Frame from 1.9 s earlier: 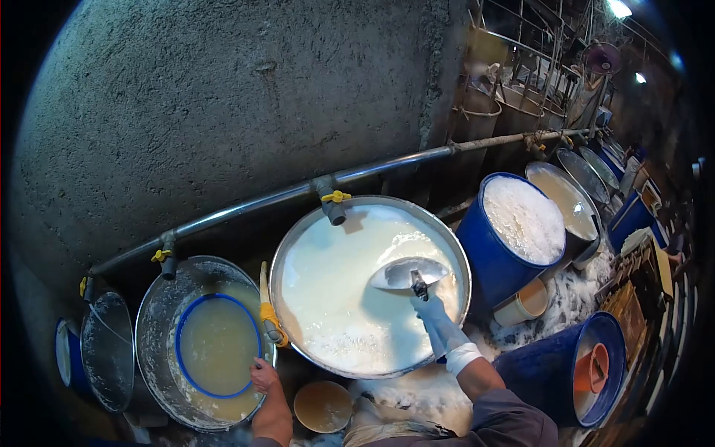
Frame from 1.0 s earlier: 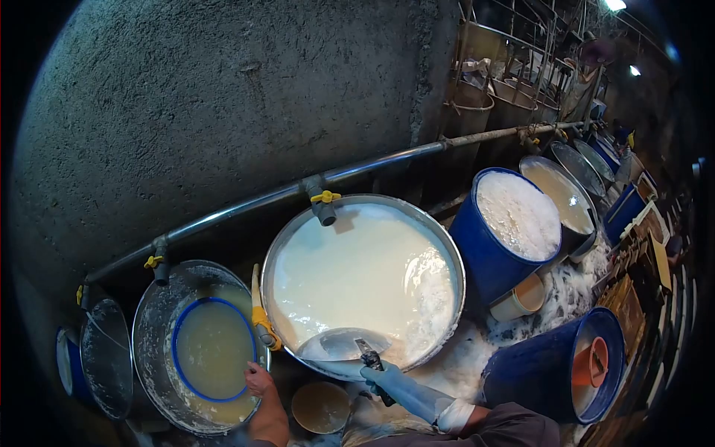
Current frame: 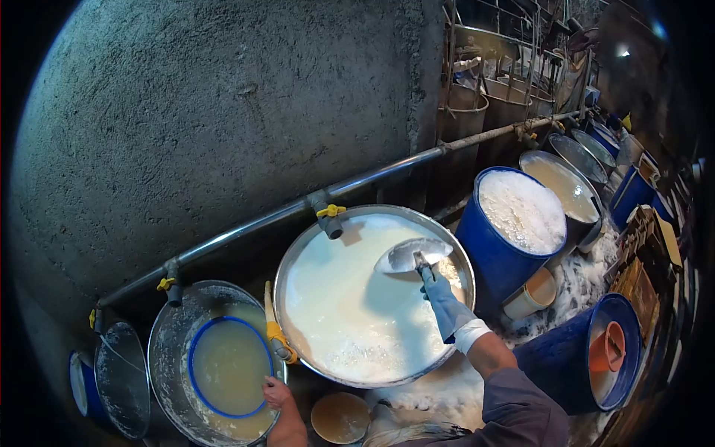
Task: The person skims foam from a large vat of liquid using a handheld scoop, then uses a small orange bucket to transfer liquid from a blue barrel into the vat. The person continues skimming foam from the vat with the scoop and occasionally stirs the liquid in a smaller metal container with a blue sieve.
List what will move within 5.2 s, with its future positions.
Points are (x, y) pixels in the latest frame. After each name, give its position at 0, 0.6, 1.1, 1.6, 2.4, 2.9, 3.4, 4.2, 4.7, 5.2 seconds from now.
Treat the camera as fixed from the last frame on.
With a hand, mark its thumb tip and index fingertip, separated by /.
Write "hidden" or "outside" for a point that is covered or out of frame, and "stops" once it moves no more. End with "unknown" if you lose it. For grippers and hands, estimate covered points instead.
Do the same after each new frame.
metal scoop with black handle: (413, 256) (376, 320) (358, 356) (380, 258) (395, 299) (371, 344) (364, 373) (429, 253) (396, 319) (372, 362)
right hand: (424, 267)/(423, 274) (393, 334)/(392, 343) (390, 360)/(381, 373) (420, 294)/(420, 285) (407, 322)/(417, 315) (388, 367)/(398, 360) (395, 393)/(400, 392) (439, 272)/(445, 273) (409, 337)/(416, 334) (394, 376)/(401, 376)

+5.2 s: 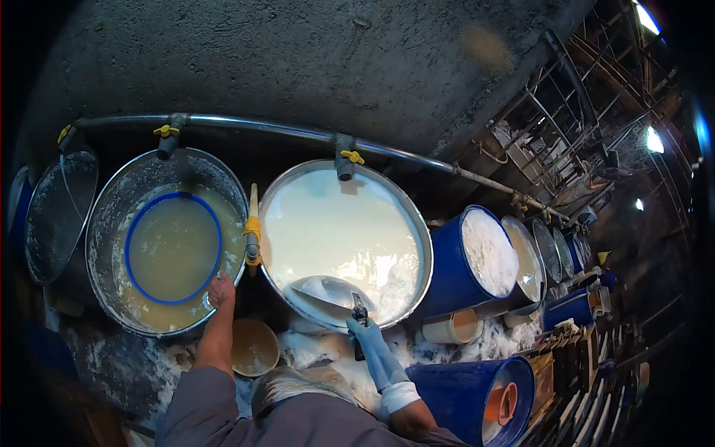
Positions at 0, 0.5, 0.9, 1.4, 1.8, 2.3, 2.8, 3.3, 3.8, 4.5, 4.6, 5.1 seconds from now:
metal scoop with black handle: (333, 297) (368, 264) (420, 219) (368, 256) (339, 274) (330, 297) (428, 200) (392, 241) (354, 267) (342, 302) (350, 300) (446, 209)
right hand: (348, 318)/(352, 321) (411, 287)/(404, 297) (428, 233)/(424, 241) (376, 269)/(376, 275) (349, 291)/(349, 297) (359, 310)/(354, 319) (445, 234)/(438, 236) (395, 251)/(394, 258) (357, 283)/(356, 289) (362, 312)/(352, 323) (372, 313)/(363, 322) (440, 231)/(438, 235)

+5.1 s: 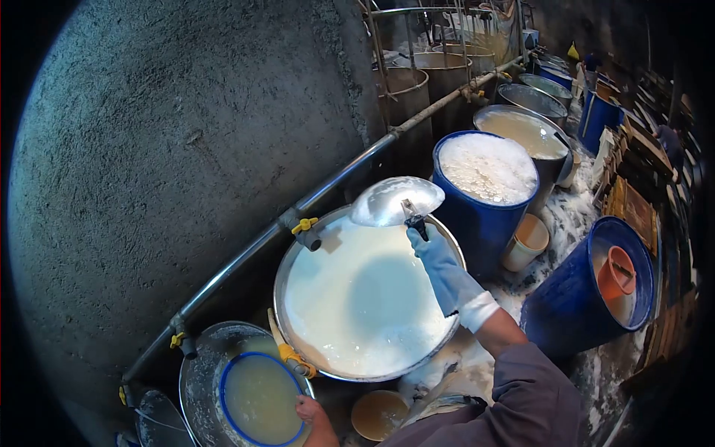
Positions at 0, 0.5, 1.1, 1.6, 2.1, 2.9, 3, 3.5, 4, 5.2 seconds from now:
metal scoop with black handle: (397, 202) (394, 271) (380, 333) (382, 360) (375, 225) (383, 295) (380, 304) (374, 347) (375, 349) (386, 302)
right hand: (410, 229)/(414, 228) (400, 282)/(410, 281) (391, 347)/(398, 344) (407, 358)/(412, 366) (408, 252)/(414, 245) (397, 314)/(407, 306) (394, 324)/(405, 315) (392, 363)/(398, 358) (409, 346)/(417, 347) (401, 320)/(409, 315)

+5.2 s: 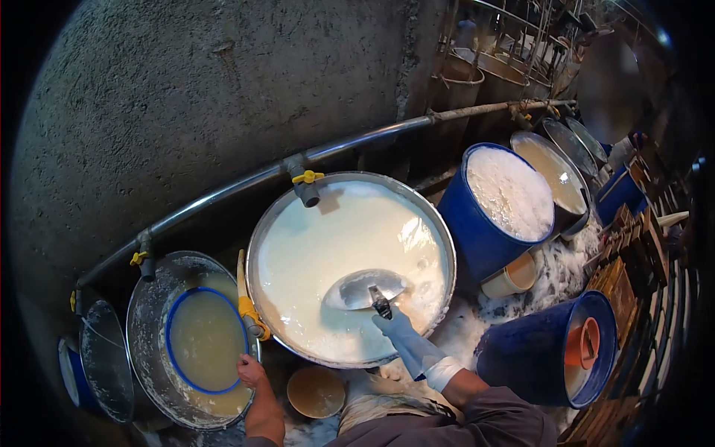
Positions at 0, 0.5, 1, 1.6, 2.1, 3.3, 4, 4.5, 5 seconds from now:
metal scoop with black handle: (366, 291) (340, 329) (353, 292) (401, 237) (362, 296) (389, 209) (367, 279) (336, 320) (334, 334)
right hand: (375, 315)/(384, 311) (358, 347)/(366, 344) (393, 309)/(393, 308) (401, 259)/(409, 256) (368, 320)/(376, 316) (413, 250)/(415, 248) (374, 300)/(380, 297) (349, 340)/(355, 341) (370, 340)/(371, 348)

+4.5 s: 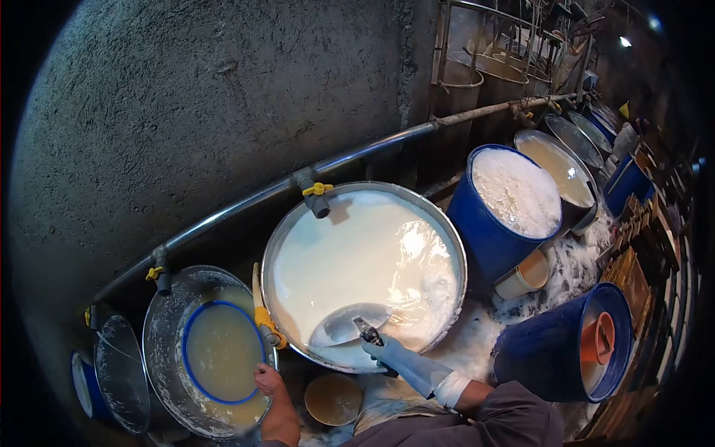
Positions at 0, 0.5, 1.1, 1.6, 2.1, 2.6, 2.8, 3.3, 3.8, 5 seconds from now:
metal scoop with black handle: (351, 325) (348, 337) (410, 212) (382, 280) (356, 325) (343, 342) (352, 290) (407, 244) (373, 298) (384, 215)
right hand: (363, 344)/(370, 345) (383, 342)/(385, 350) (424, 227)/(422, 233) (400, 293)/(401, 297) (380, 336)/(382, 343) (391, 333)/(387, 347) (412, 292)/(405, 303) (422, 253)/(423, 262) (393, 313)/(394, 318) (425, 237)/(417, 245)

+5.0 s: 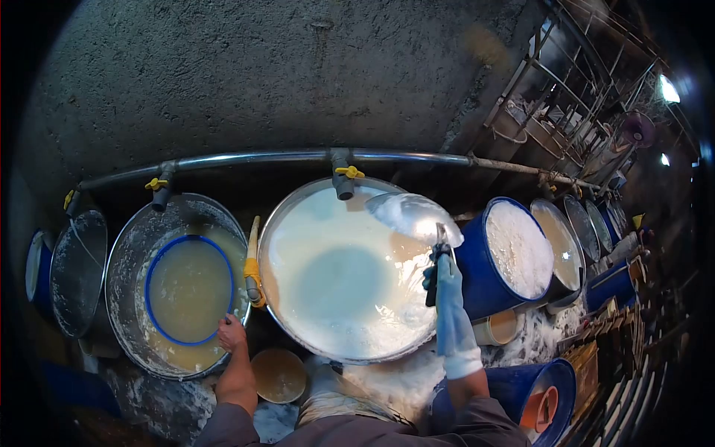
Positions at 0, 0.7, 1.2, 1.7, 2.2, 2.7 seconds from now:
metal scoop with black handle: (416, 219) (381, 277) (339, 304) (332, 312) (430, 218) (387, 274)
right hand: (444, 253)/(432, 257) (390, 295)/(388, 301) (357, 322)/(354, 329) (380, 321)/(367, 332) (441, 243)/(434, 248) (394, 290)/(392, 296)

